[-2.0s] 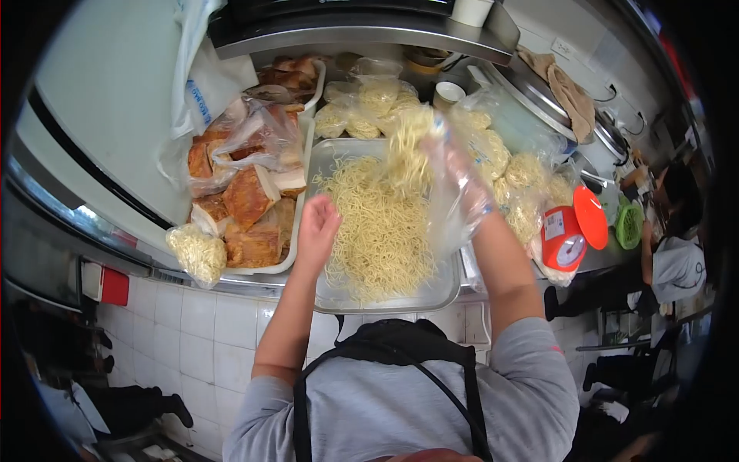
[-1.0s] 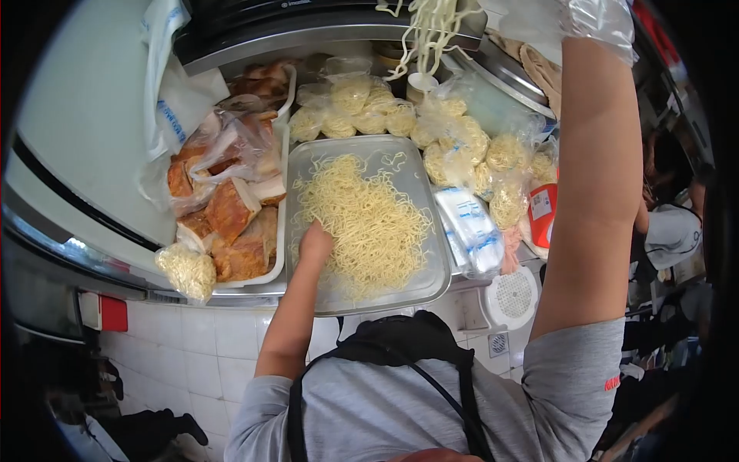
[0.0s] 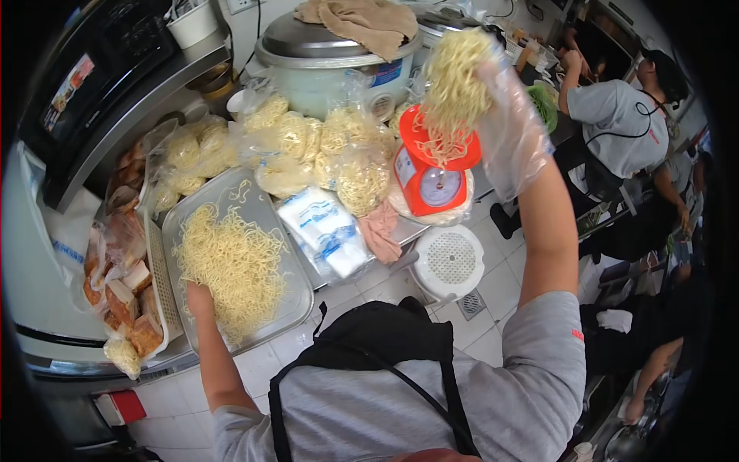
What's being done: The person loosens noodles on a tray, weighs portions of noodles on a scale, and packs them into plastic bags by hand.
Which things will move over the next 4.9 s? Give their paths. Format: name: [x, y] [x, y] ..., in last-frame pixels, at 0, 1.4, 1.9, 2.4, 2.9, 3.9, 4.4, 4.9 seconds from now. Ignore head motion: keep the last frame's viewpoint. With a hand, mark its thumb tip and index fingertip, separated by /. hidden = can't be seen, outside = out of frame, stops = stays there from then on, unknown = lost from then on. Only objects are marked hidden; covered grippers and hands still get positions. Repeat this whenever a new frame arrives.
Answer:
clear plastic bag: [510, 129] [494, 146] [496, 146] [526, 217] [523, 260] [538, 272] [544, 277] [537, 242]
portion of yellow noodles: [456, 87] [434, 134] [441, 133] stops
small bunch of yellow noodles: hidden hidden hidden [219, 233] [118, 156] [353, 86] [464, 90] hidden
left hand: [201, 286]/[195, 283] [206, 262]/[183, 266] [240, 212]/[223, 199] [231, 238]/[227, 236] [93, 135]/[96, 133] unknown
right hand: [471, 48]/[452, 34] [490, 116]/[474, 104] [482, 102]/[478, 90] [532, 163]/[539, 149] [526, 209]/[533, 204] unknown

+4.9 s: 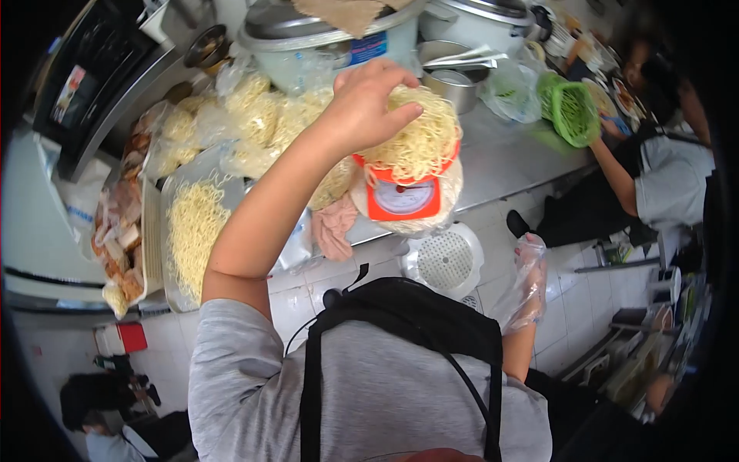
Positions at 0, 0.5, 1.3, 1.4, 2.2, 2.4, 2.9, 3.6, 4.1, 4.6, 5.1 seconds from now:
clear plastic bag: [523, 283] [503, 267] [487, 287] [491, 292] [449, 162] [432, 161] [428, 160] [414, 136] [394, 132] [395, 113] [392, 115]
portion of yellow noodles: [416, 136] [416, 136] [416, 136] [416, 136] [399, 123] [408, 130] [393, 136] [412, 130] [388, 140] [394, 106] [396, 116]
left hand: [409, 105]/[409, 82] [271, 205]/[258, 189] [198, 180]/[181, 162] [201, 175]/[186, 157] [386, 75]/[394, 76] [376, 91]/[393, 97] [397, 95]/[383, 98] [383, 102]/[385, 94] [378, 97]/[375, 94] [362, 168]/[356, 164] [377, 153]/[372, 139]
right hand: [525, 247]/[528, 238] [488, 233]/[491, 224] [474, 246]/[505, 231] [480, 248]/[513, 232] [397, 146]/[421, 90] [392, 145]/[401, 102] [392, 144]/[405, 120] [389, 129]/[394, 122] [391, 161]/[391, 129] [402, 89]/[428, 60] [394, 172]/[435, 131]

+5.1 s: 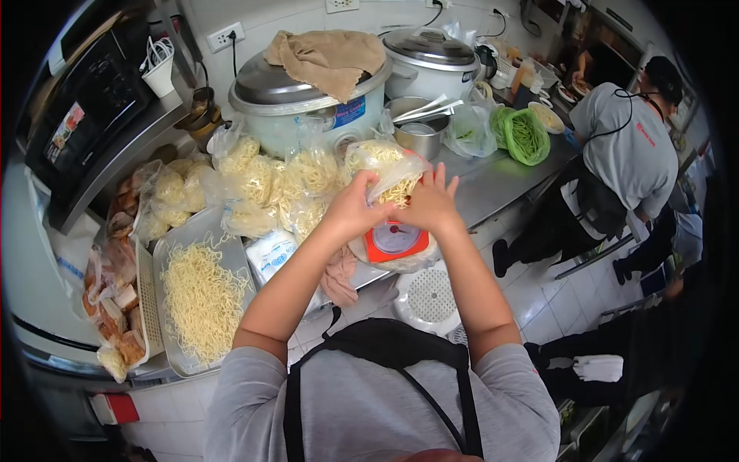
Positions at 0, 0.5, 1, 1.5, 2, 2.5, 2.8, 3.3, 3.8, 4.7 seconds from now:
clear plastic bag: [381, 167] [374, 165] [284, 218] [266, 248] [263, 246] [273, 232] [317, 147] [353, 160] stops
portion of yellow noodles: [383, 169] [376, 166] [290, 226] [270, 255] [267, 255] [275, 242] [321, 157] [351, 167] stops
left hand: [381, 198]/[375, 188] [376, 193]/[379, 179] [227, 206]/[237, 183] [217, 243]/[223, 229] [215, 255]/[209, 235] [269, 195]/[264, 192] [304, 91]/[300, 92] [316, 165]/[313, 169] [257, 273]/[255, 266] [288, 301]/[285, 288]
right hand: [393, 213]/[419, 176] [391, 185]/[390, 185] [247, 194]/[249, 202] [273, 237]/[284, 231] [274, 217]/[279, 211] [337, 296]/[331, 267] [338, 293]/[330, 269] [338, 277]/[337, 270] [300, 304]/[302, 298] [285, 308]/[288, 306]

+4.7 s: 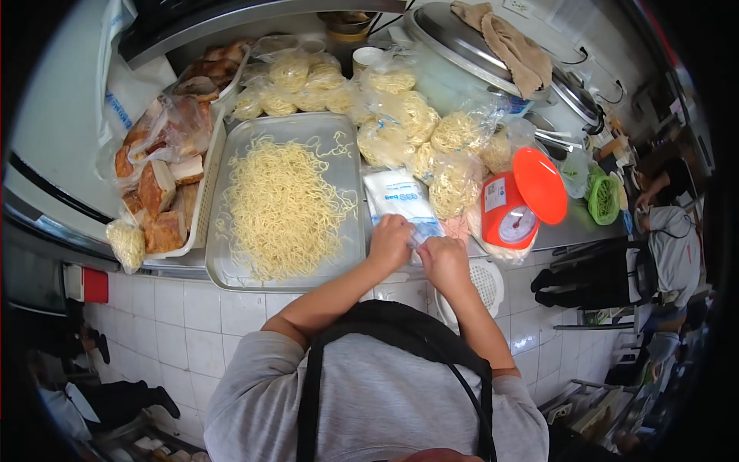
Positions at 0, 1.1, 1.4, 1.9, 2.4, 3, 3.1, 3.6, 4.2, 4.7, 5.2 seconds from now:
clear plastic bag: [416, 240] [424, 269] [411, 269] [313, 272] [280, 204] [268, 195] [277, 193] [284, 193] [297, 215] [344, 67] [320, 217]
portion of yellow noodles: hidden hidden hidden hidden hidden hidden hidden hidden [272, 212] [242, 75] [286, 207]
left hand: [407, 245]/[414, 232] [430, 267]/[425, 263] [394, 250]/[374, 235] [300, 230]/[297, 232] [254, 219]/[245, 212] [281, 223]/[279, 211] [278, 222]/[277, 213] [296, 258]/[295, 255] [193, 204]/[197, 200] [192, 184]/[194, 176] [228, 209]/[229, 204]
right hand: [423, 253]/[428, 252] [446, 265]/[440, 250] [425, 259]/[420, 263] [306, 250]/[314, 254] [329, 180]/[335, 171] [293, 182]/[289, 177] [288, 190]/[287, 182] [278, 183]/[277, 160] [278, 185]/[274, 182] [297, 44]/[301, 25] [302, 199]/[296, 185]

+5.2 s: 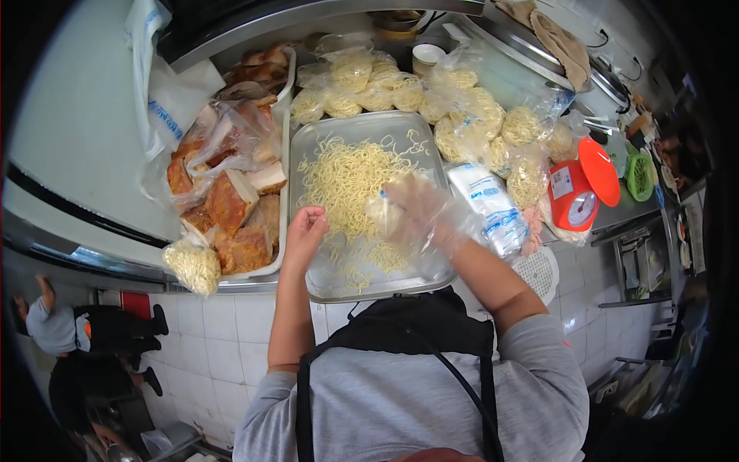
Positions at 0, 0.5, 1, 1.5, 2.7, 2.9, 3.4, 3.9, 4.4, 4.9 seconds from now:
clear plastic bag: [427, 217] [453, 174] [572, 109] [690, 140] [642, 190] [642, 186] [629, 164] [418, 188] [444, 165] [519, 27]
portion of yellow noodles: [388, 210] [399, 161] [506, 50] [658, 95] [602, 171] stops
handful of yellow noodles: hidden hidden hidden hidden hidden hidden hidden [380, 178] [391, 164] [437, 27]
left hand: [325, 218]/[324, 212] [346, 192]/[319, 161] [380, 182]/[385, 175] [350, 199]/[353, 203] [370, 237]/[342, 221] [368, 223]/[338, 204] [361, 175]/[350, 163] [376, 177]/[366, 160] [384, 150]/[375, 125] [399, 177]/[401, 169]
right hand: [407, 201]/[399, 186] [408, 150]/[396, 152] [549, 44]/[520, 29] [677, 96]/[669, 80] [620, 178]/[618, 147] [625, 172]/[626, 140] [606, 146]/[611, 105] [384, 177]/[377, 158] [413, 124]/[400, 136] outside

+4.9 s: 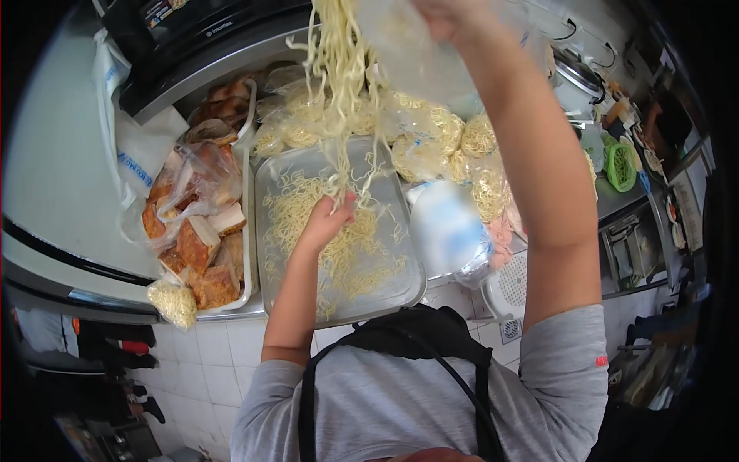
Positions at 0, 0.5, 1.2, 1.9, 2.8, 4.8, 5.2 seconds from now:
clear plastic bag: [433, 40] [426, 91] [414, 161] hidden [611, 174] [596, 184] [601, 187]
handful of yellow noodles: [341, 64] [492, 42] [362, 122] [522, 44] [591, 149] hidden hidden
few yellow noodle strands: hidden hidden hidden hidden hidden [628, 102] outside
left hand: [348, 209]/[351, 200] [316, 210]/[304, 201] [338, 204]/[330, 192] [286, 248]/[280, 240] [307, 269]/[288, 233] [639, 35]/[643, 47] unknown
right hand: outside outside [388, 95]/[363, 87] outside [606, 141]/[602, 124] [602, 160]/[598, 156] [611, 161]/[601, 157]

